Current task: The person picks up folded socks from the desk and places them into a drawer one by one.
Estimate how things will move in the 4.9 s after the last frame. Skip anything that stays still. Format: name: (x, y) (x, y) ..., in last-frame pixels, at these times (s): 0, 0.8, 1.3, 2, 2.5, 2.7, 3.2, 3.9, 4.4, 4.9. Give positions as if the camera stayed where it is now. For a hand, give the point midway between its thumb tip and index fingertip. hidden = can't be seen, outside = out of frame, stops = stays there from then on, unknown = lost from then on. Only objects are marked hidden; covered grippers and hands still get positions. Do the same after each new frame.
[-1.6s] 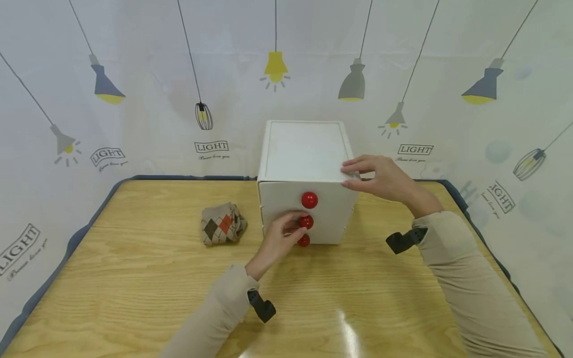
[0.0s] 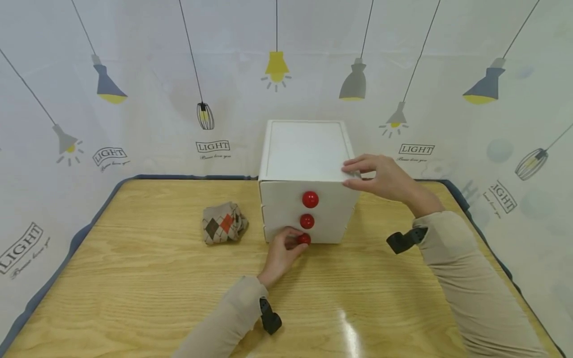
white drawer with red knob: (304, 236) (305, 237) (306, 247) (306, 301) (308, 307) stops
left hand: (304, 237) (305, 238) (308, 252) (307, 309) (305, 317) (304, 316) (248, 243) (225, 205) (222, 209) (223, 214)

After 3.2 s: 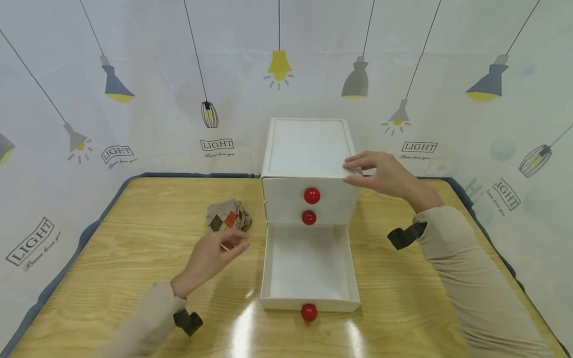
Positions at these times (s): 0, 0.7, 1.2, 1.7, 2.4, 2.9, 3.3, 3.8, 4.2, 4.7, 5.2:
folded beige argyle socks: (228, 218) (228, 218) (228, 220) (227, 224) (235, 236) (289, 252) (309, 261) stops
left hand: (252, 239) (229, 202) (226, 206) (227, 211) (236, 222) (288, 236) (312, 245) (307, 239) (307, 238) (308, 238) (304, 284)

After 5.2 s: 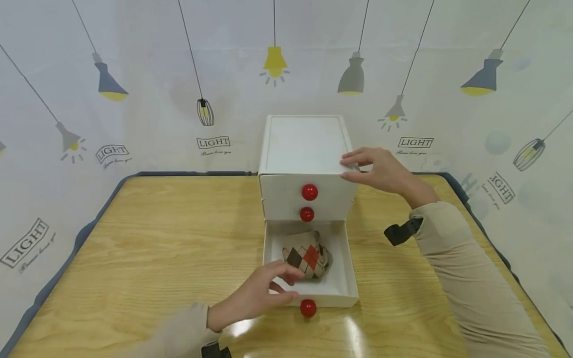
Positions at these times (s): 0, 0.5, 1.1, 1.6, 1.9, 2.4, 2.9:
white drawer with red knob: (309, 297) (309, 297) (309, 297) (310, 289) (308, 263) (307, 235) (306, 229)
folded beige argyle socks: (306, 256) (306, 256) (306, 256) (306, 250) (306, 233) hidden hidden
left hand: (302, 281) (305, 312) (311, 306) (313, 294) (312, 268) (309, 239) (308, 230)

